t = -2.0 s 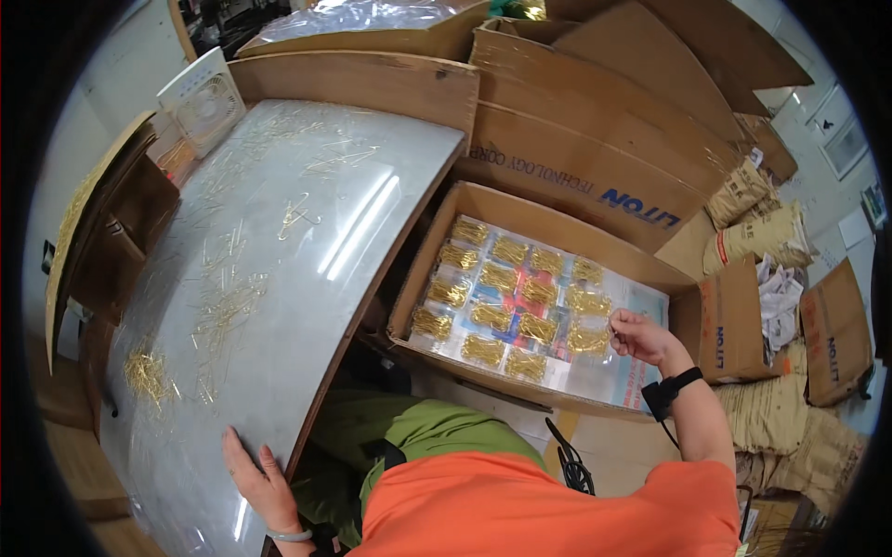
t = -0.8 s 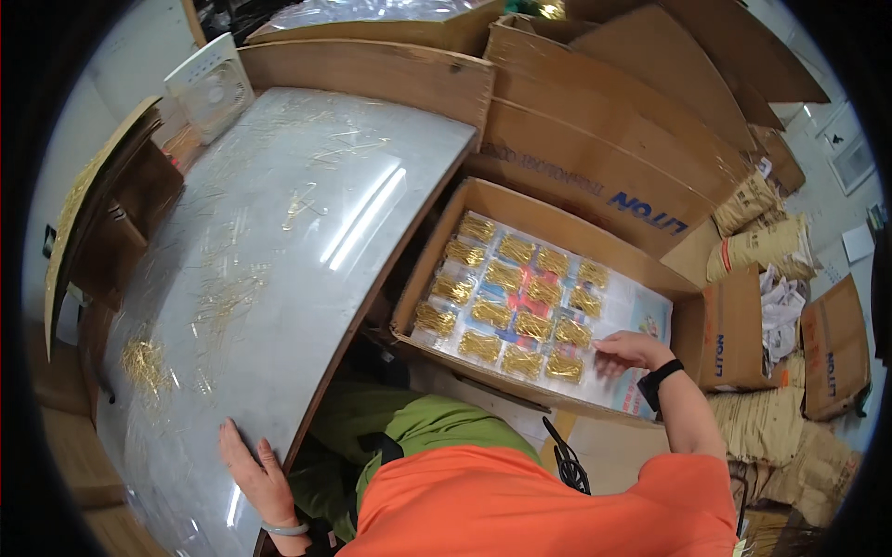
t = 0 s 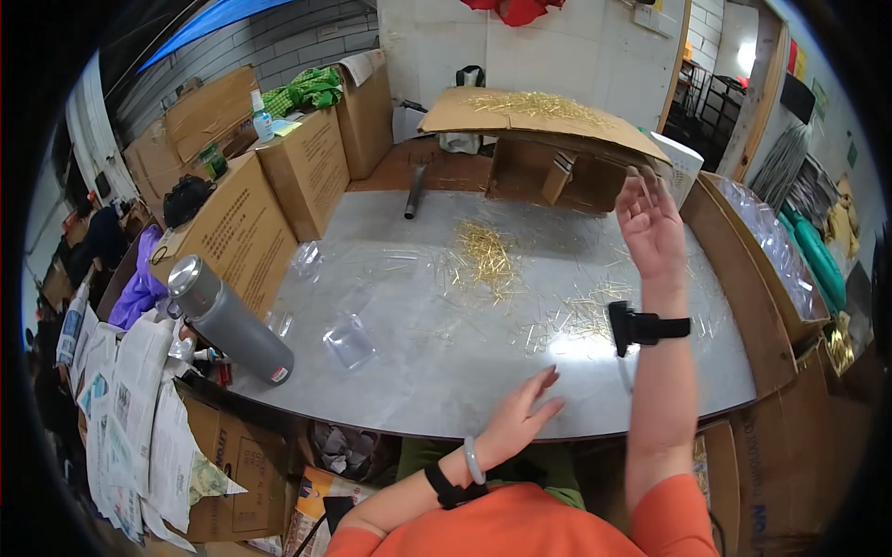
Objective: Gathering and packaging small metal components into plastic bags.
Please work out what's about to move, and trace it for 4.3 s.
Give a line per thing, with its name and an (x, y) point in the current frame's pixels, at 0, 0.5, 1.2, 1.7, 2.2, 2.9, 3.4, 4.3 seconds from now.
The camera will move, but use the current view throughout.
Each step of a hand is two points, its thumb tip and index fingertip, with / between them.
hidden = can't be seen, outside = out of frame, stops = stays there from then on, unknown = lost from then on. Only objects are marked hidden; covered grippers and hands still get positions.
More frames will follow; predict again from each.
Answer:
clear plastic blister case: (348, 341) (348, 341) (348, 341) (457, 383) (484, 412) (469, 410) (421, 422) (448, 421)
left hand: (559, 402)/(552, 369) (575, 385)/(592, 378) (398, 373)/(382, 343) (451, 409)/(455, 399) (485, 410)/(473, 378) (460, 401)/(461, 379) (403, 409)/(406, 396) (424, 407)/(416, 401)
right hand: (661, 181)/(645, 169) (543, 244)/(543, 230) (561, 370)/(569, 334) (542, 388)/(537, 357) (503, 411)/(493, 409) (474, 414)/(470, 415) (471, 395)/(473, 378) (469, 435)/(466, 423)

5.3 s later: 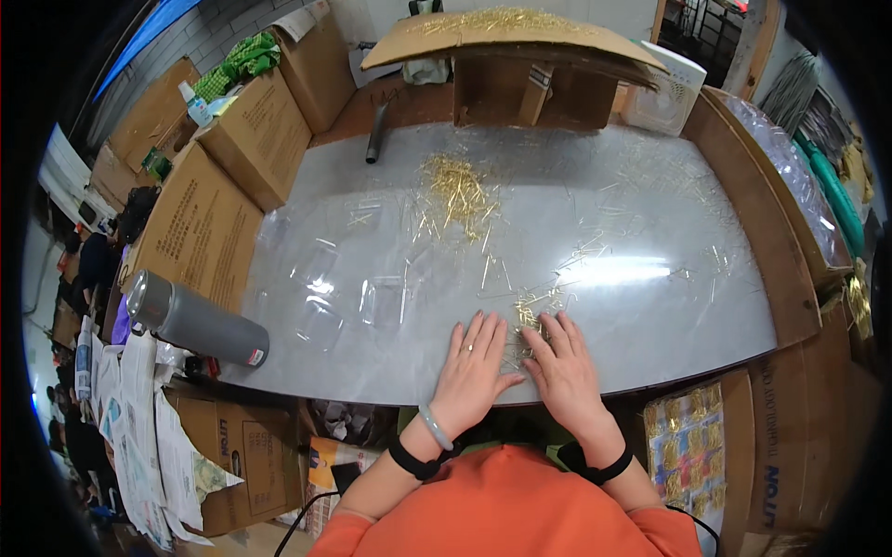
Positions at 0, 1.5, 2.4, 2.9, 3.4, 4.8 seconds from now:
small bunch of gold pins: (530, 317) (513, 361) (513, 359) (503, 361) (519, 347) (501, 349)
left hand: (518, 376)/(500, 322) (518, 381)/(517, 327) (516, 392)/(512, 343) (516, 390)/(488, 326) (516, 382)/(510, 324) (496, 375)/(481, 344)
right hand: (528, 362)/(533, 325) (532, 395)/(526, 356) (541, 320)/(538, 290) (551, 379)/(539, 353) (522, 366)/(524, 315) (512, 374)/(509, 334)

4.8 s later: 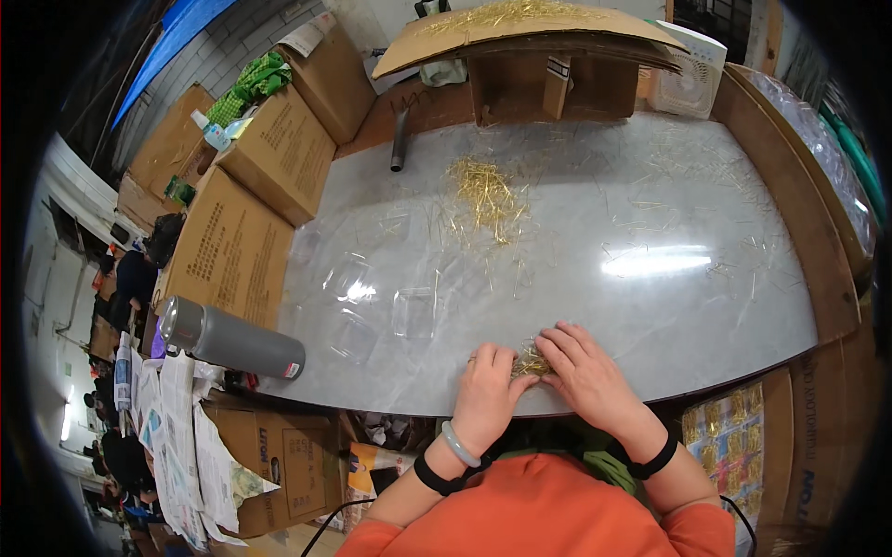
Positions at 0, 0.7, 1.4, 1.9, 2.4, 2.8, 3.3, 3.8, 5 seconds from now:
small bunch of gold pins: (528, 362) (542, 365) (543, 367) (547, 365) (546, 372) (563, 366) (578, 362) (576, 357) (572, 368)
left hand: (531, 382)/(515, 350) (538, 386)/(533, 356) (538, 395)/(530, 352) (534, 392)/(534, 348) (544, 398)/(537, 356) (559, 393)/(562, 334) (563, 387)/(565, 341) (567, 391)/(565, 340) (566, 394)/(563, 349)
right hand: (547, 381)/(543, 341) (553, 376)/(549, 343) (554, 387)/(554, 348) (557, 377)/(553, 344) (553, 394)/(547, 350) (564, 388)/(565, 345) (608, 392)/(607, 375) (598, 375)/(606, 346) (598, 384)/(599, 359)

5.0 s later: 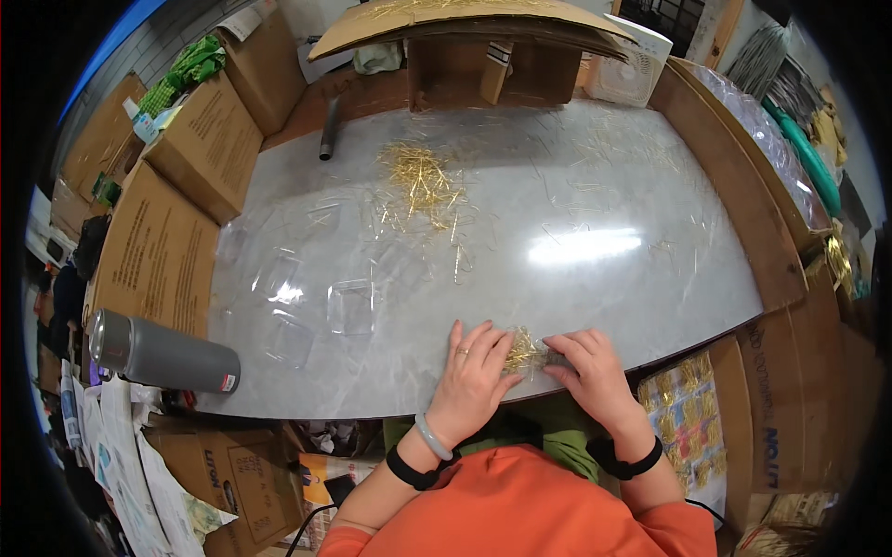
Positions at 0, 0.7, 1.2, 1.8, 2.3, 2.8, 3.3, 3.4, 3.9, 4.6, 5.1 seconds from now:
small bunch of gold pins: (521, 352) (521, 354) (513, 352) (514, 350) (516, 356) (517, 353) (506, 357) (502, 359) (480, 356) (492, 357) (498, 350)
left hand: (518, 380)/(509, 334) (521, 381)/(512, 336) (527, 387)/(499, 326) (515, 380)/(507, 328) (516, 377)/(508, 328) (519, 381)/(509, 327) (510, 378)/(496, 320) (506, 380)/(495, 317) (476, 379)/(469, 330) (487, 374)/(483, 341) (335, 319)/(317, 320)
right hand: (551, 366)/(549, 341) (542, 348)/(547, 338) (552, 347)/(552, 340) (532, 366)/(529, 334) (539, 365)/(530, 334) (546, 343)/(541, 328) (523, 370)/(516, 327) (516, 377)/(502, 333) (504, 378)/(490, 340) (515, 368)/(497, 337) (527, 360)/(516, 328)

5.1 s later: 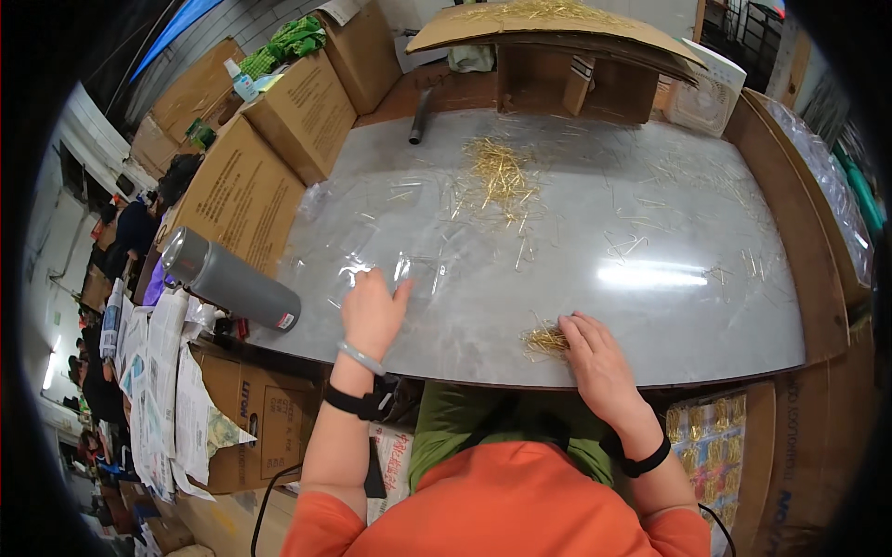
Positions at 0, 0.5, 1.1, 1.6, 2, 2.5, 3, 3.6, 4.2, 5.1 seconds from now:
small bunch of gold pins: (545, 340) (540, 346) (542, 348) (549, 349) (532, 350) (507, 409) (504, 402) (550, 287) stops
clear plastic blister case: (417, 274) (496, 288) (539, 312) (500, 386) (539, 416) (512, 430) (511, 414) (539, 365) (512, 349) (467, 313)
left hand: (401, 282)/(384, 281) (477, 304)/(487, 302) (504, 320)/(510, 327) (483, 367)/(483, 371) (512, 395)/(525, 401) (500, 390)/(520, 395) (496, 370)/(518, 375) (491, 332)/(518, 338) (486, 333)/(513, 332) (448, 313)/(445, 284)
right hand: (569, 355)/(565, 321) (557, 368)/(556, 331) (569, 361)/(561, 331) (570, 362)/(565, 330) (556, 363)/(548, 336) (528, 428)/(517, 410) (532, 409)/(515, 399) (591, 326)/(590, 304) (519, 379)/(550, 334) (588, 349)/(596, 324)

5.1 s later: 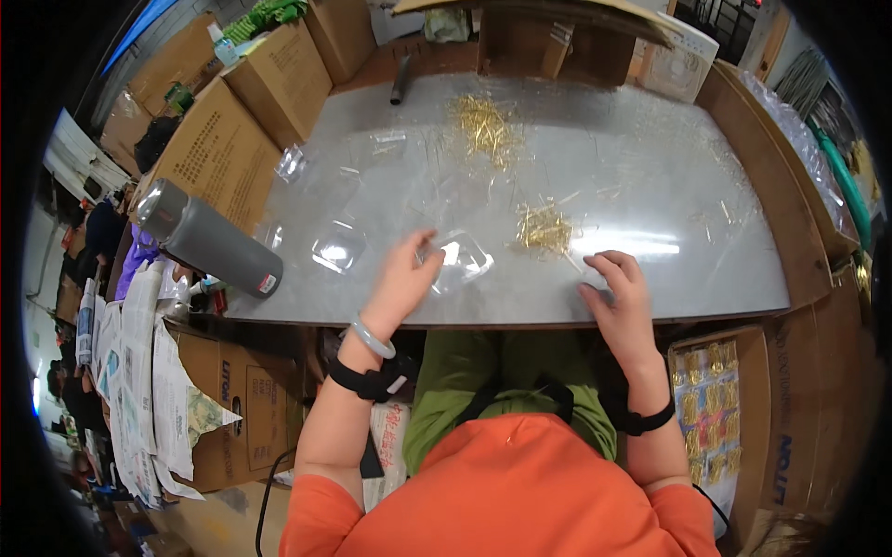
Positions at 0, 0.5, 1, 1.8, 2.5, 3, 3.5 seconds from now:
small bunch of gold pins: (544, 227) (544, 227) (544, 227) (545, 254) (538, 270) (548, 282) (533, 281)
clear plastic blister case: (459, 260) (435, 255) stops
left hand: (439, 262)/(433, 233) (432, 292)/(426, 268) (537, 442)/(536, 433) (533, 299)/(519, 245) (543, 308)/(520, 235) (548, 315)/(548, 255) (541, 309)/(522, 238)
right hand: (586, 285)/(592, 259) (557, 389)/(555, 386) (553, 402)/(553, 401) (549, 292)/(560, 250) (561, 299)/(555, 265) (561, 300)/(566, 265) (535, 298)/(535, 252)

